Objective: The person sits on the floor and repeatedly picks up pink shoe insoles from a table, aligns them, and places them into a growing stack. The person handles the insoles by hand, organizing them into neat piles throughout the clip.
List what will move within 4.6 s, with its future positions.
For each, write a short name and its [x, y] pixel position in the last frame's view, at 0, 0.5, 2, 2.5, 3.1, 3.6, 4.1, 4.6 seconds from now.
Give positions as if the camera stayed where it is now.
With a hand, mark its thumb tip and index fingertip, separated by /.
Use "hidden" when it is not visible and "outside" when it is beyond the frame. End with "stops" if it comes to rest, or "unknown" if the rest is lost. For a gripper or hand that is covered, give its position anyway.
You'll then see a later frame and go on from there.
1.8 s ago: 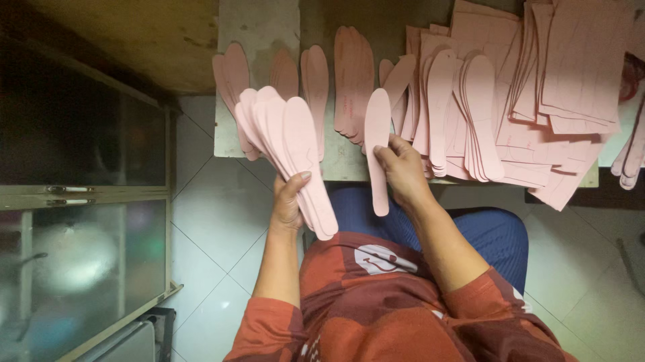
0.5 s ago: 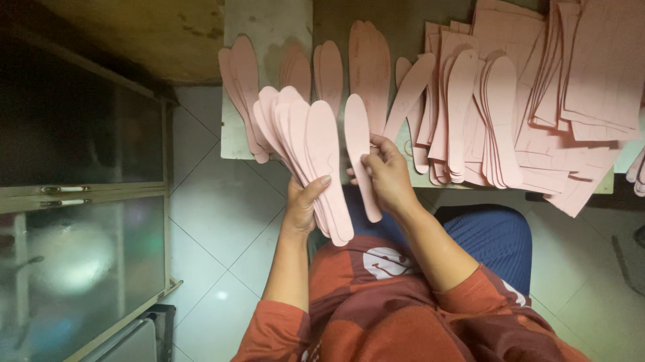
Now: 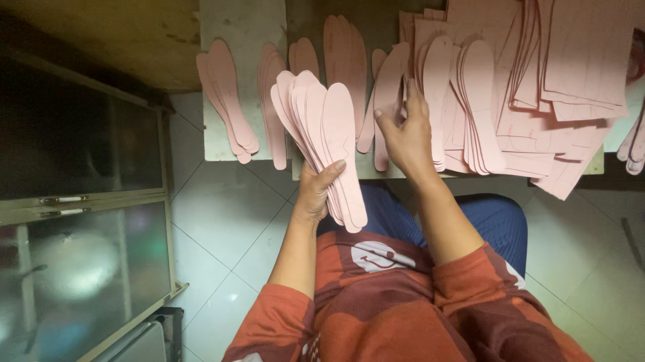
large fanned bunch of pink insoles: [324, 146] [338, 141] [340, 137] [345, 137] [364, 118] [363, 122] [352, 126] [350, 123]
single pink insole: hidden [372, 143] [374, 146] [420, 114] hidden hidden hidden hidden
single pink insole: hidden hidden hidden hidden [408, 129] [426, 94] hidden hidden
single pink insole: hidden hidden hidden hidden hidden hidden [426, 124] [390, 140]
left hand: [343, 165]/[338, 144] [358, 168]/[348, 137] [364, 163]/[357, 139] [354, 163]/[366, 151] [373, 144]/[377, 126] [378, 146]/[373, 124] [370, 149]/[364, 125] [372, 146]/[368, 127]
right hand: [376, 111]/[402, 84] [364, 147]/[366, 137] [378, 137]/[384, 119] [416, 103]/[438, 69] [408, 118]/[414, 102] [407, 113]/[427, 90] [423, 121]/[409, 121] [390, 135]/[393, 116]

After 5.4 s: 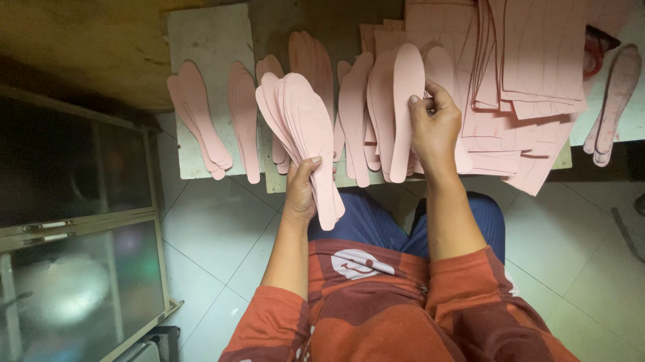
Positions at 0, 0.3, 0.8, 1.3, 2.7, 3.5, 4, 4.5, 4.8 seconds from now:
large fanned bunch of pink insoles: [304, 141] [304, 145] [293, 148] [308, 147] [342, 153] [299, 149] [283, 147] [303, 141] [330, 140]
single pink insole: [354, 116] [355, 131] [322, 95] hidden hidden hidden hidden hidden hidden
single pink insole: [405, 111] [406, 93] stops
single pink insole: hidden hidden hidden [358, 143] [364, 108] [364, 108] [364, 108] [364, 108] hidden
stack of pink insoles: [443, 80] [443, 80] [443, 80] [443, 80] [443, 80] [437, 85] [448, 78] [448, 98] [448, 98]
left hand: [315, 160]/[324, 146] [315, 162]/[323, 149] [304, 166]/[308, 149] [327, 164]/[323, 146] [357, 173]/[347, 149] [317, 164]/[305, 141] [299, 160]/[286, 140] [322, 159]/[310, 138] [353, 162]/[346, 141]
right hand: [413, 98]/[420, 79] [362, 121]/[368, 101] [324, 144]/[328, 130] [374, 132]/[371, 122] [362, 159]/[357, 152] [432, 120]/[461, 104] [439, 113]/[481, 73] [381, 127]/[400, 97] [378, 138]/[375, 135]

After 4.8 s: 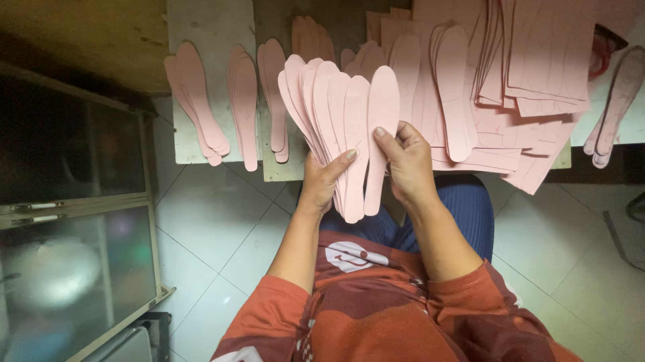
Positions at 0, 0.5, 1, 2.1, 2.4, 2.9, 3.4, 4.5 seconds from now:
large fanned bunch of pink insoles: [331, 131] [334, 134] [330, 134] [314, 137] [323, 137] [333, 138] [343, 132] [367, 129]
small bunch of pink insoles: [381, 136] [386, 143] [389, 151] [443, 118] [448, 122] [395, 139] [429, 121] [514, 80]
left hand: [353, 154]/[346, 132] [354, 156]/[351, 134] [354, 157]/[347, 135] [339, 155]/[336, 144] [337, 153]/[342, 146] [347, 162]/[346, 144] [368, 156]/[362, 139] [377, 155]/[384, 137]
right hand: [379, 131]/[376, 127] [386, 139]/[383, 133] [400, 140]/[385, 132] [443, 121]/[436, 114] [447, 124]/[441, 117] [390, 144]/[385, 136] [422, 128]/[413, 121] [412, 137]/[416, 131]

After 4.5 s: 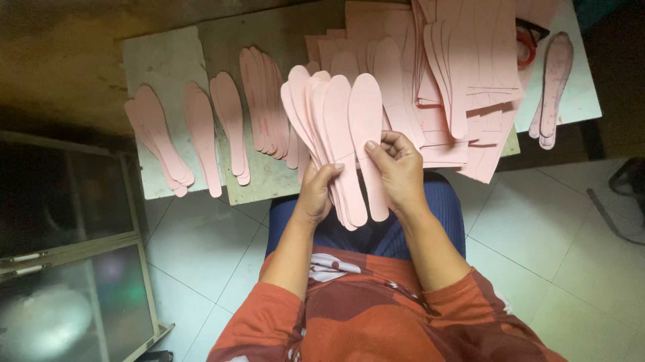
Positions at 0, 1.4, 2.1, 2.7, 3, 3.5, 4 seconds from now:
large fanned bunch of pink insoles: [328, 141] [304, 149] [308, 150] [304, 148] [307, 148] [307, 147] [297, 149]
bunch of pink insoles: [369, 141] [356, 143] [347, 152] [348, 150] stops
left hand: [339, 164]/[346, 146] [322, 167]/[327, 149] [327, 171]/[329, 153] [330, 168]/[327, 154] [321, 168]/[325, 155] [324, 168]/[327, 156] [308, 170]/[318, 153]
right hand: [370, 142]/[374, 136] [352, 149]/[347, 143] [344, 160]/[340, 151] [346, 160]/[344, 147] [349, 159]/[346, 143] [349, 157]/[346, 141] [355, 154]/[350, 138]

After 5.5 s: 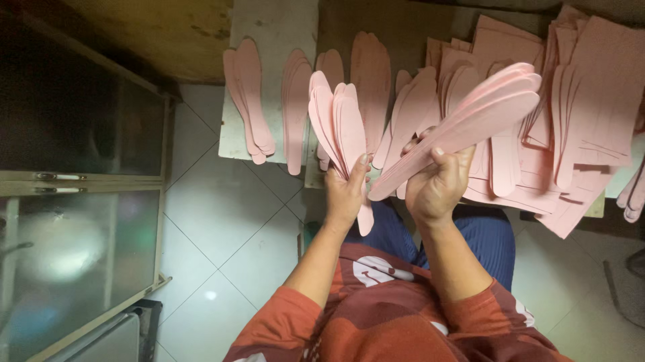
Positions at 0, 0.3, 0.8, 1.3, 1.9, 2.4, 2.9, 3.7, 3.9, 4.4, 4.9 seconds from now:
large fanned bunch of pink insoles: [342, 141] [313, 141] [256, 159] [286, 155] [355, 154] [376, 165] [386, 165] stops
bunch of pink insoles: [459, 126] [411, 101] [287, 90] [284, 52] stops
bunch of pink insoles: hidden hidden hidden hidden hidden [432, 183] [449, 187] [446, 190] [448, 188] [452, 187] [455, 188]
left hand: [362, 157]/[366, 154] [338, 149]/[342, 156] [281, 161]/[278, 160] [287, 164]/[305, 157] [365, 169]/[363, 155] [382, 178]/[383, 162] [394, 184]/[404, 171] [406, 189]/[402, 172] [410, 191]/[405, 173] [397, 187]/[396, 171] [397, 186]/[400, 174]
right hand: [434, 151]/[450, 122] [377, 150]/[379, 127] [282, 110]/[279, 99] [306, 79]/[316, 55] [371, 173]/[379, 160] [425, 171]/[417, 164] [437, 174]/[426, 168] [423, 181]/[418, 173] [422, 182]/[416, 174] [429, 182]/[422, 172] [433, 181]/[426, 171]

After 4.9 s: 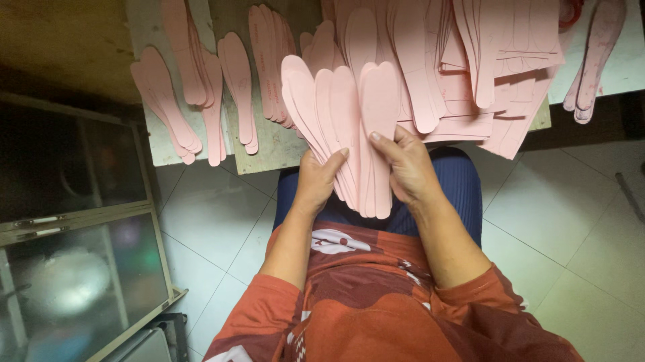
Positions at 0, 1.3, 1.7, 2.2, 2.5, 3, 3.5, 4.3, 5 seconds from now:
large fanned bunch of pink insoles: [326, 131] [325, 133] [309, 110] [328, 124] [331, 126] [330, 127] [324, 121] [313, 115] [256, 119]
bunch of pink insoles: [377, 136] [361, 140] [345, 145] [413, 44] [408, 57] stops
small bunch of pink insoles: hidden hidden hidden hidden hidden [376, 129] [362, 134] [353, 129] [384, 113]
left hand: [345, 150]/[348, 137] [346, 154]/[346, 147] [326, 127]/[331, 127] [311, 131]/[343, 130] [322, 133]/[343, 131] [337, 143]/[338, 128] [337, 140]/[342, 130] [331, 142]/[333, 136] [274, 134]/[272, 128]
right hand: [376, 135]/[369, 127] [357, 144]/[352, 134] [344, 147]/[342, 126] [408, 56]/[435, 23] [381, 93]/[399, 62] [376, 117]/[382, 105] [362, 126]/[359, 116] [350, 127]/[347, 120] [385, 102]/[381, 93]

